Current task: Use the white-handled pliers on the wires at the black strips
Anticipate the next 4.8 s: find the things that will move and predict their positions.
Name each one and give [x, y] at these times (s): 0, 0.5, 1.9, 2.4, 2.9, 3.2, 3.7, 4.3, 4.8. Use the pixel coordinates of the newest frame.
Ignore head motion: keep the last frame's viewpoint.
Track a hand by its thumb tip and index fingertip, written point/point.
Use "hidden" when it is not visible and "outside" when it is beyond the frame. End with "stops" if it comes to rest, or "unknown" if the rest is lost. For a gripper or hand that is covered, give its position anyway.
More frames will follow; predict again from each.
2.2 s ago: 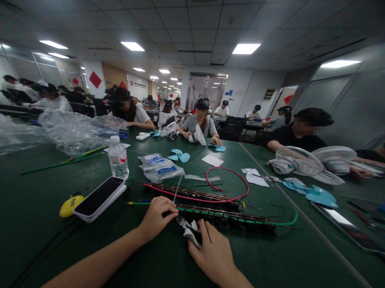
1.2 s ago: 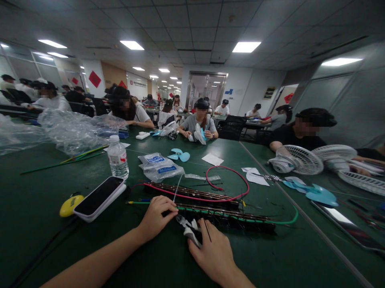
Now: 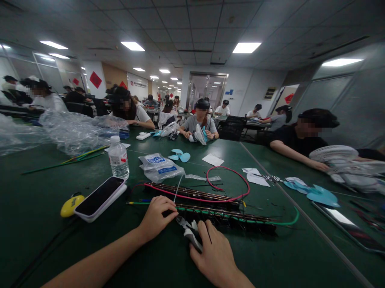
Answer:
white-handled pliers: [191, 231] [191, 231] [192, 228] [192, 227] [192, 225] stops
right hand: [197, 242]/[197, 223] [198, 240]/[198, 224] [198, 239]/[198, 227] [199, 239]/[197, 227] [199, 238]/[193, 224] [197, 238]/[191, 222] [197, 235]/[192, 223] [198, 234]/[197, 216] [198, 233]/[198, 216]

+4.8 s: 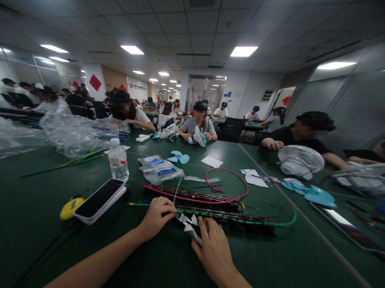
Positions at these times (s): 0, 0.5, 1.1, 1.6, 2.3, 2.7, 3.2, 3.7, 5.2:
right hand: [197, 234]/[197, 217] [197, 237]/[197, 219] [197, 236]/[199, 218] [199, 237]/[198, 220] [199, 239]/[198, 220] [200, 239]/[198, 220] [200, 239]/[199, 220] [201, 239]/[199, 224] [199, 237]/[199, 225]

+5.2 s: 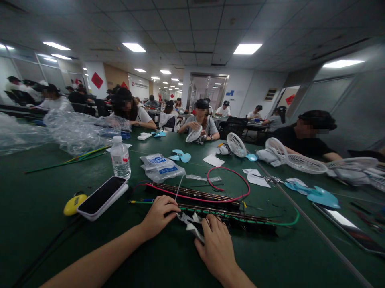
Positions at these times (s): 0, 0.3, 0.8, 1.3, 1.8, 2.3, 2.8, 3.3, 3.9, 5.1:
right hand: [200, 235]/[200, 223] [200, 234]/[200, 221] [200, 233]/[201, 216] [202, 233]/[200, 214] [201, 236]/[200, 227] [200, 233]/[201, 225] [200, 232]/[201, 225] [201, 229]/[200, 223] [200, 229]/[201, 225] [201, 235]/[200, 220]

